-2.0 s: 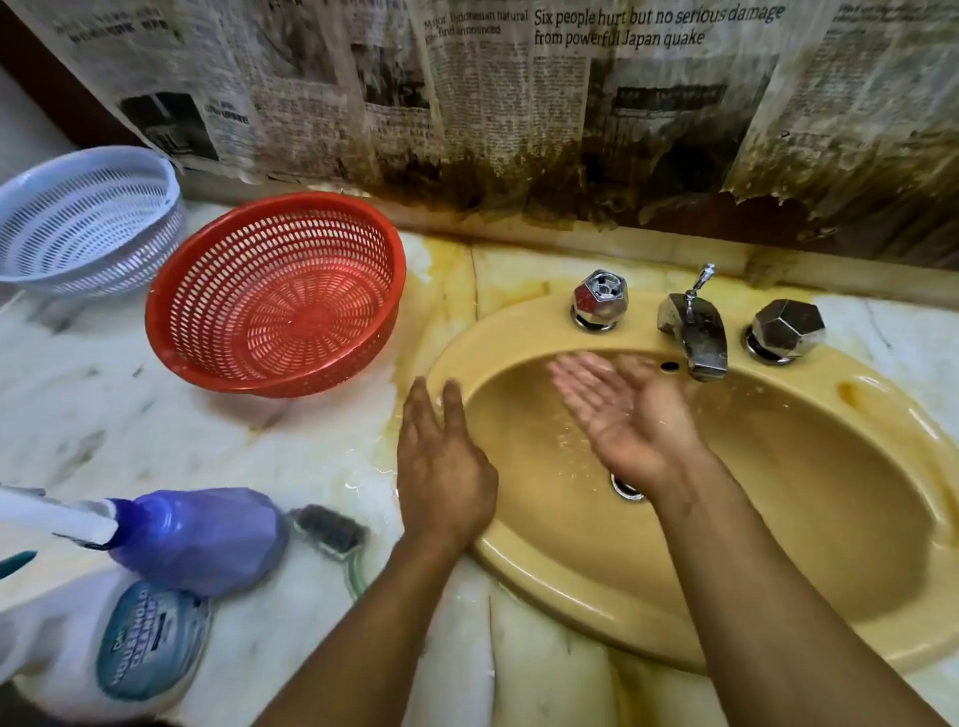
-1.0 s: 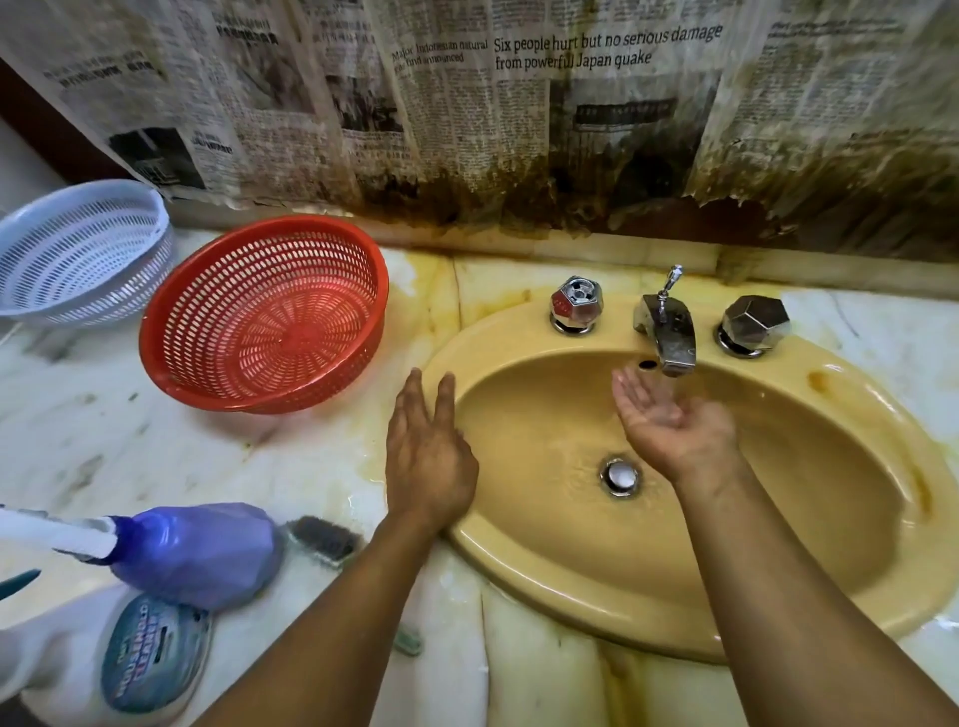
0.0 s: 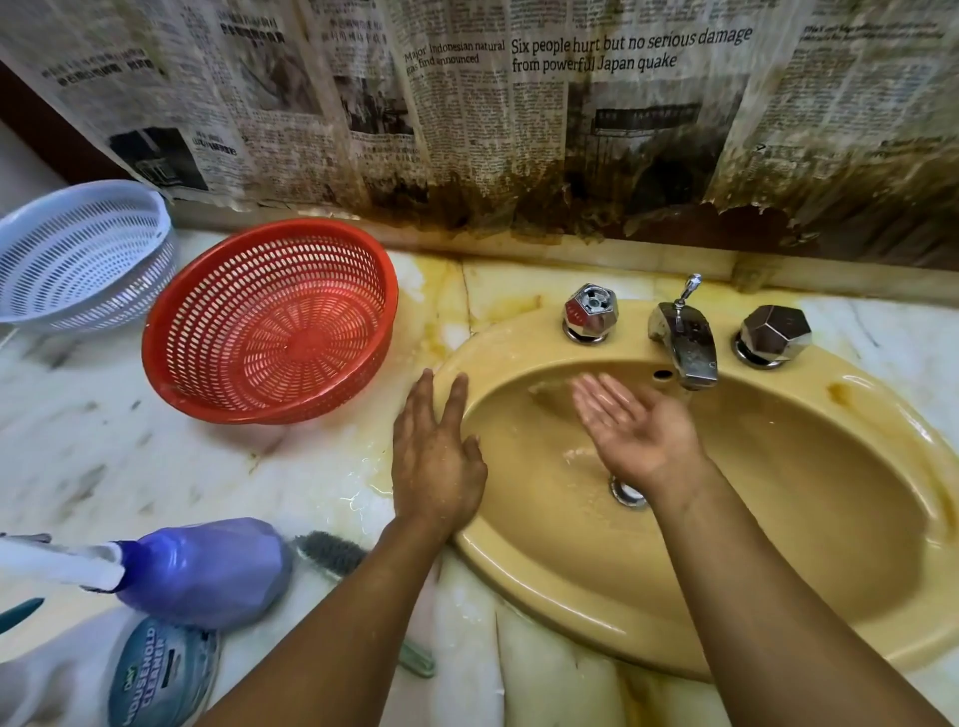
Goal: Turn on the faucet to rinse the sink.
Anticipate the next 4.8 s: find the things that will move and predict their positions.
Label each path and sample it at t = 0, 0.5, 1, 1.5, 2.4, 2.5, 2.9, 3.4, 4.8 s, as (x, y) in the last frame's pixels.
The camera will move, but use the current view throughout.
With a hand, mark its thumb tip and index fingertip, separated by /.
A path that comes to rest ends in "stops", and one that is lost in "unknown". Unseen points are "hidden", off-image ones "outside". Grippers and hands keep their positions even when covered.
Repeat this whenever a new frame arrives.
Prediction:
left hand: (469, 432)/(455, 368) (467, 437)/(448, 378) (495, 525)/(447, 461) (491, 519)/(442, 442) (489, 493)/(439, 415) (476, 480)/(435, 400) (520, 557)/(509, 490) (502, 594)/(506, 522) (550, 636)/(517, 535)
right hand: (629, 385)/(588, 378) (557, 392)/(518, 402) (645, 389)/(598, 376) (661, 371)/(608, 355) (697, 407)/(656, 397) (717, 413)/(682, 395) (586, 471)/(550, 502) (684, 406)/(656, 400) (710, 398)/(689, 397)

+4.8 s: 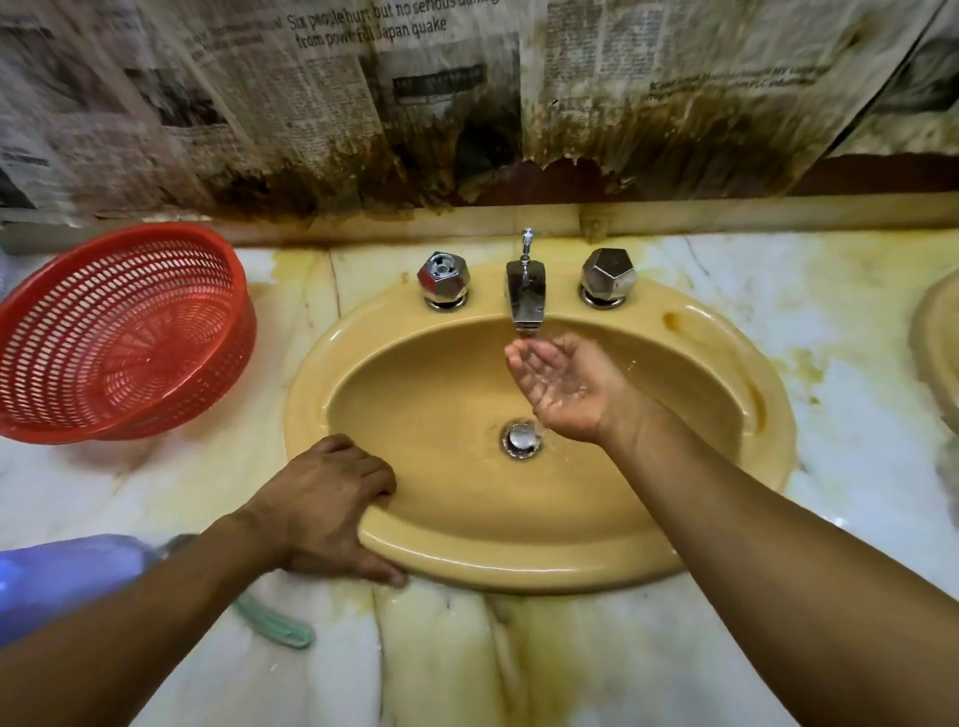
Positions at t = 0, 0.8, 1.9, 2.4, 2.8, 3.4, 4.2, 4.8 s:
left hand: (413, 582)/(395, 500) (447, 599)/(426, 509) (559, 366)/(573, 363) (464, 372)/(488, 377) (514, 341)/(545, 344) (636, 367)/(674, 384) (593, 352)/(618, 346) (504, 367)/(535, 360)
right hand: (547, 340)/(518, 340) (740, 506)/(714, 512) (594, 577)/(670, 579) (654, 525)/(761, 524) (672, 511)/(773, 489) (715, 464)/(798, 414) (738, 440)/(782, 407) (749, 361)/(775, 336)

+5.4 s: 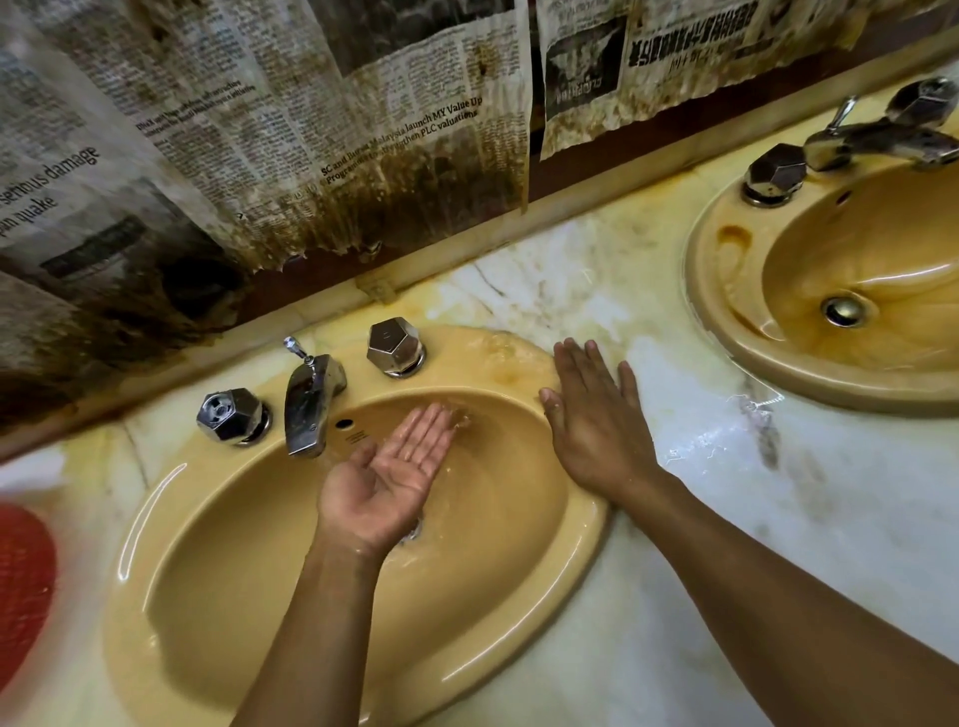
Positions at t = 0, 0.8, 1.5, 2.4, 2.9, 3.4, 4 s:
left hand: (372, 450)/(424, 426) (313, 461)/(393, 429) (267, 560)/(296, 547) outside/(294, 695) (215, 719)/(262, 668) (223, 672)/(249, 686) (218, 663)/(246, 660)
right hand: (551, 388)/(564, 345) (551, 384)/(562, 344) (437, 388)/(449, 314) (522, 613)/(520, 572) (360, 473)/(320, 497) (393, 355)/(370, 367) (352, 458)/(313, 489)

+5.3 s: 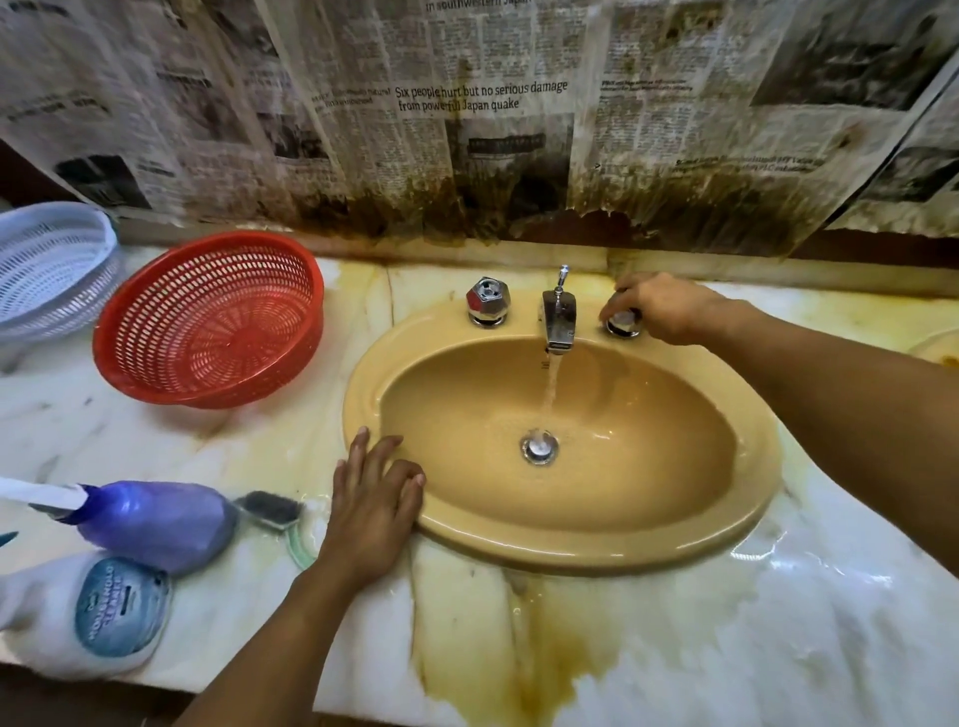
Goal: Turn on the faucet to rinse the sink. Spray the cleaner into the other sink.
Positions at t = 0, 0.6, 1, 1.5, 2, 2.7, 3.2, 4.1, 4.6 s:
purple spray bottle: (147, 523) (147, 523) (147, 523) (147, 523) (147, 523) (166, 486) (315, 604) outside (938, 562)
green-handled scrub brush: (291, 526) (291, 526) (291, 526) (291, 526) (291, 526) (317, 505) (546, 568) outside outside
left hand: (413, 478)/(418, 481) (413, 477)/(420, 482) (418, 479)/(423, 484) (81, 688)/(63, 677) (162, 630)/(94, 586) (194, 509)/(132, 469) (351, 638)/(303, 575) outside outside
right hand: (640, 319)/(602, 315) (606, 301)/(624, 309) (594, 358)/(612, 341) (426, 518)/(441, 467) (273, 585)/(291, 523) (339, 564)/(320, 558) (554, 649)/(543, 606) outside outside

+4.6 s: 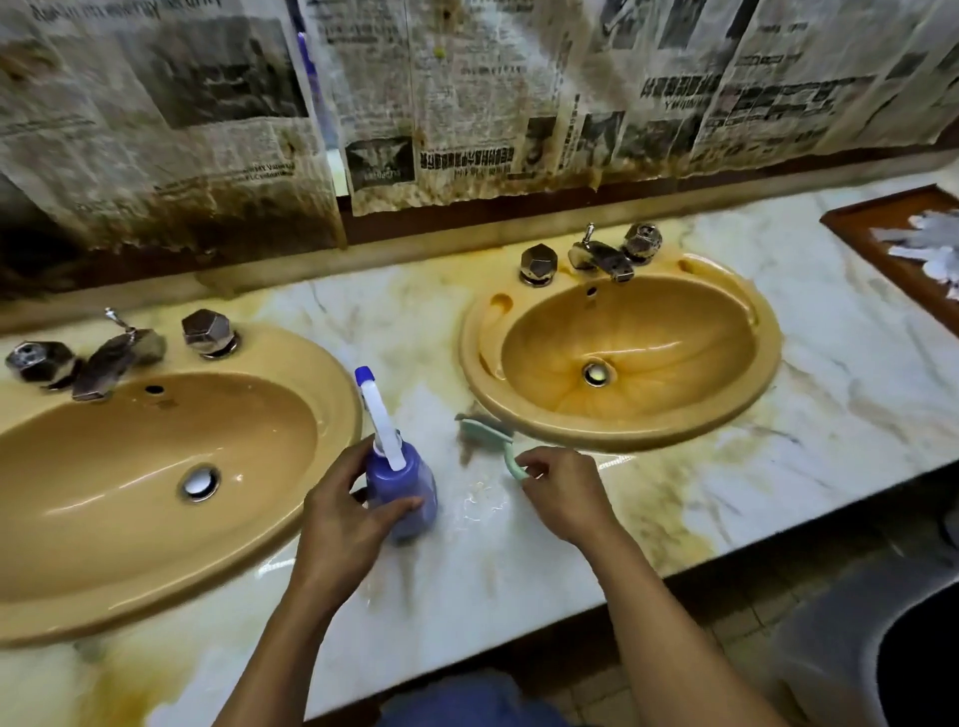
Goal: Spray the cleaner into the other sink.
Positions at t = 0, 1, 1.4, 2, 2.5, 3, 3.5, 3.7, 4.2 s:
purple spray bottle: (399, 480) (645, 466) (783, 447) (777, 442) (804, 438) (833, 420) (820, 424) (823, 435) (817, 438)
green-handled scrub brush: (505, 445) (459, 444) stops
left hand: (414, 504)/(394, 440) (679, 463)/(635, 419) (840, 417)/(752, 388) (786, 353)/(749, 349) (788, 349)/(785, 366) (807, 321)/(799, 341) (791, 326)/(772, 346) (784, 341)/(784, 368) (780, 350)/(776, 370)
right hand: (531, 484)/(515, 479) (712, 518)/(652, 425) (795, 520)/(780, 438) (774, 499)/(771, 436) (799, 486)/(806, 437) (855, 466)/(834, 413) (860, 474)/(825, 420) (860, 482)/(817, 429) (847, 485)/(814, 431)

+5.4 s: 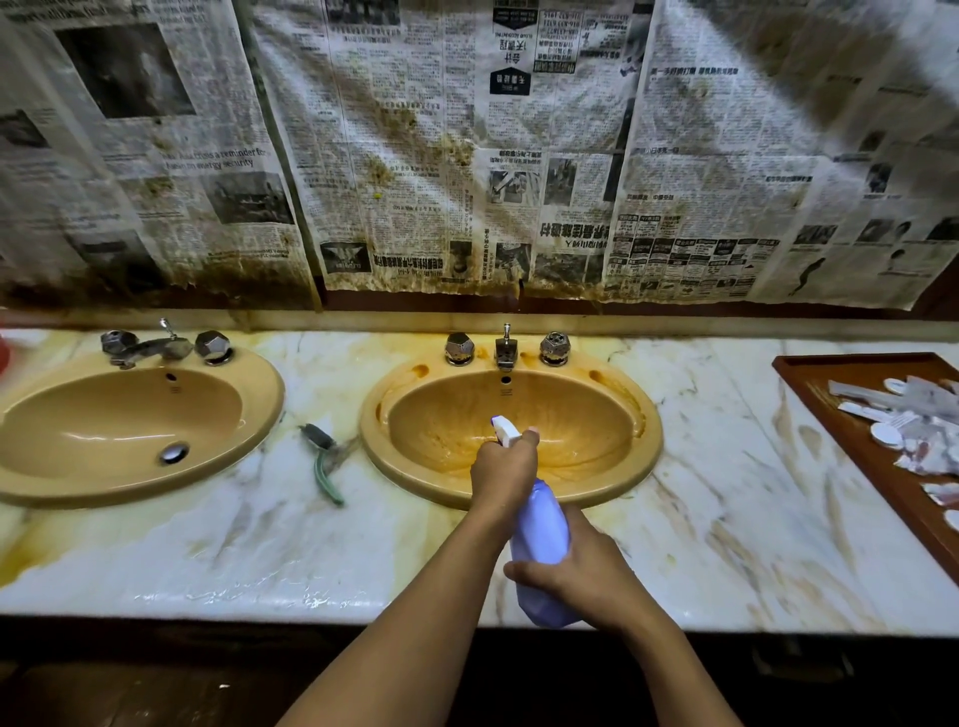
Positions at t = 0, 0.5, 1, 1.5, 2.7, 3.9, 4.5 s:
purple spray bottle: (541, 529) (569, 533) (606, 541) (605, 554) (623, 550) (660, 550) (657, 554)
left hand: (526, 429)/(524, 452) (566, 432)/(561, 457) (613, 437)/(602, 465) (612, 457)/(601, 480) (619, 444)/(607, 468) (656, 443)/(650, 473) (657, 449)/(639, 473)
right hand: (506, 565)/(540, 520) (536, 566)/(576, 528) (572, 570)/(611, 543) (572, 583)/(614, 555) (587, 577)/(629, 547) (626, 577)/(666, 546) (625, 578)/(661, 550)

